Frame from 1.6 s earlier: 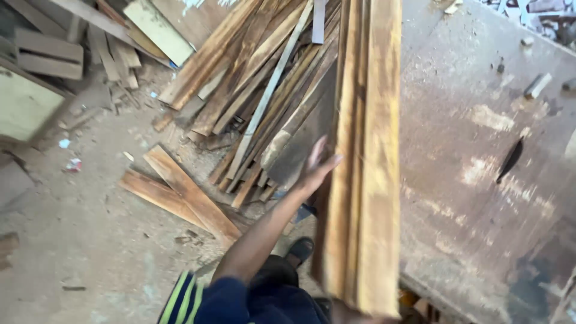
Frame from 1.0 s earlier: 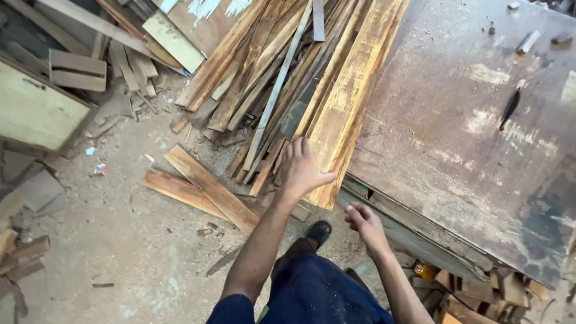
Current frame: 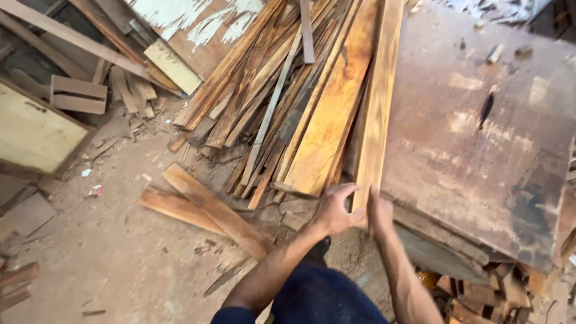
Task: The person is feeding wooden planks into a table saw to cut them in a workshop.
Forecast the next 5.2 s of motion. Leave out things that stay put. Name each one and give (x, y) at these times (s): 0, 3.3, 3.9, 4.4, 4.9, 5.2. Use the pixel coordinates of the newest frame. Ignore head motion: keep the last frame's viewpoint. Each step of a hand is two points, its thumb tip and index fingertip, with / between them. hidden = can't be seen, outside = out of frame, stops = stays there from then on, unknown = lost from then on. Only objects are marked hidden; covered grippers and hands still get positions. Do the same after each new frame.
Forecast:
narrow yellowish plank: (379, 103) (354, 134) stops
orange plank with a dark-stained end: (337, 97) (473, 194) (477, 187) (473, 188) (480, 175) (486, 162)
left hand: (360, 208)/(353, 179) (442, 233)/(446, 197) (441, 234)/(447, 200) stops

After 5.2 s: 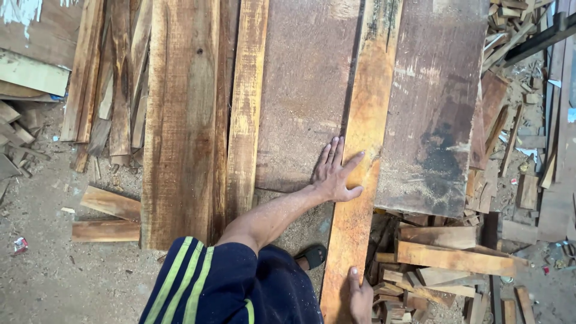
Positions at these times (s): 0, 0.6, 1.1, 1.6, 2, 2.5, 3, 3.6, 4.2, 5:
orange plank with a dark-stained end: (366, 135) (366, 120) (368, 104) (367, 98) (368, 95) (372, 86) (372, 82) (374, 73) (366, 69) (362, 62)
left hand: (358, 190)/(362, 150) (358, 190)/(361, 152) (356, 189)/(359, 150) (355, 191)/(359, 152) (355, 193)/(358, 153) (354, 192)/(358, 155) (353, 189)/(356, 151) (357, 185)/(358, 147) (356, 180)/(353, 140) (331, 229)/(333, 181)
right hand: (356, 268)/(349, 289) (358, 251)/(349, 271) (360, 239)/(354, 259) (358, 227)/(350, 245) (359, 219)/(352, 237) (360, 211)/(351, 232) (361, 213)/(354, 231) (362, 201)/(354, 220) (353, 241)/(353, 217) (350, 227)/(356, 207)

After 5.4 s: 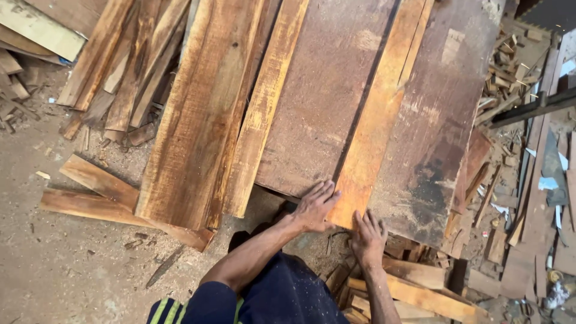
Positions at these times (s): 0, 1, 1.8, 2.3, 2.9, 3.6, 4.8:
orange plank with a dark-stained end: (388, 81) (387, 83) (392, 88) (393, 85) (403, 79) (393, 82) (392, 56)
left hand: (339, 226)/(337, 189) (342, 214)/(340, 184) (345, 210)/(345, 184) (348, 205)/(349, 180) (346, 205)/(352, 181) (347, 195)/(351, 172) (347, 165)/(354, 143)
right hand: (355, 229)/(359, 211) (362, 221)/(364, 204) (364, 218)/(368, 205) (368, 214)/(370, 198) (369, 219)/(370, 200) (370, 212)/(370, 189) (370, 172)/(375, 158)

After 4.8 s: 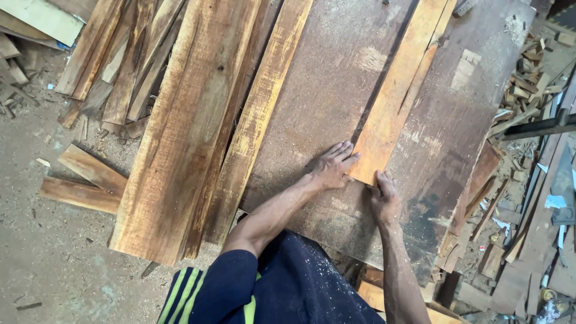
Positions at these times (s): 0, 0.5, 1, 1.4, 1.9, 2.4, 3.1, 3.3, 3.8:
orange plank with a dark-stained end: (411, 61) (413, 53) (407, 59) (407, 55) (411, 44) (409, 27) outside (377, 47) (324, 76)
left hand: (349, 175)/(358, 153) (357, 163)/(361, 141) (357, 155)/(363, 133) (360, 145)/(366, 120) (367, 122)/(373, 99) (373, 98)/(381, 72) (369, 84)/(351, 50) (317, 170)/(290, 142) (258, 262)/(234, 238)
right hand: (372, 185)/(379, 172) (379, 170)/(384, 160) (383, 162)/(385, 154) (389, 157)/(388, 144) (389, 129)/(393, 120) (405, 107)/(410, 99) (440, 152)/(444, 148) (339, 195)/(337, 189) (281, 183)/(278, 174)

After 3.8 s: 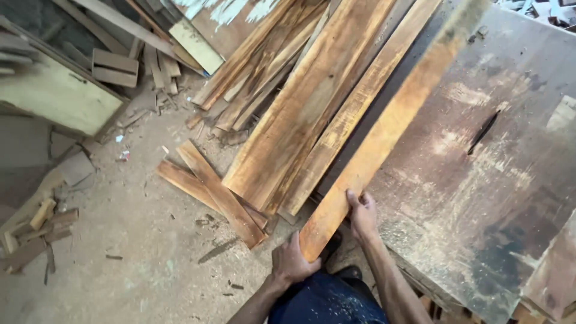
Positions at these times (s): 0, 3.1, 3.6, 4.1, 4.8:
orange plank with a dark-stained end: (398, 117) (336, 140) stops
wide brown plank with a pale edge: (306, 99) (415, 263) (421, 239) (433, 220) (446, 194)
left hand: (316, 258)/(299, 232) (408, 260)/(415, 217) (403, 259)/(414, 219) (400, 257)/(412, 220) (399, 252)/(412, 218)

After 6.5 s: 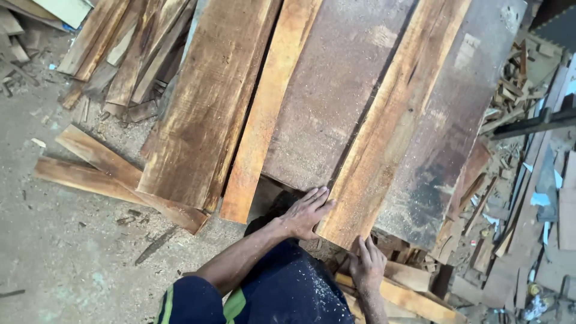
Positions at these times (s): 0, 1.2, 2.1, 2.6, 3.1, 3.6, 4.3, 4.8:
wide brown plank with a pale edge: (402, 95) (410, 68) (412, 43) (411, 37) (414, 33) (403, 12) (375, 12) (317, 67)
long brown sawn strip: hidden hidden hidden hidden hidden (434, 19) (480, 78) (482, 127)
left hand: (320, 238)/(333, 198) (345, 180)/(351, 156) (358, 144)/(363, 118) (362, 129)/(367, 106) (364, 110)/(372, 85) (376, 72)/(374, 45) (325, 121)/(309, 90) (293, 194)/(265, 176)
right hand: (354, 254)/(363, 237) (382, 199)/(387, 185) (396, 161)/(397, 147) (400, 143)/(401, 130) (404, 126)/(404, 112) (423, 91)/(422, 79) (419, 209)/(439, 204) (386, 262)/(404, 259)

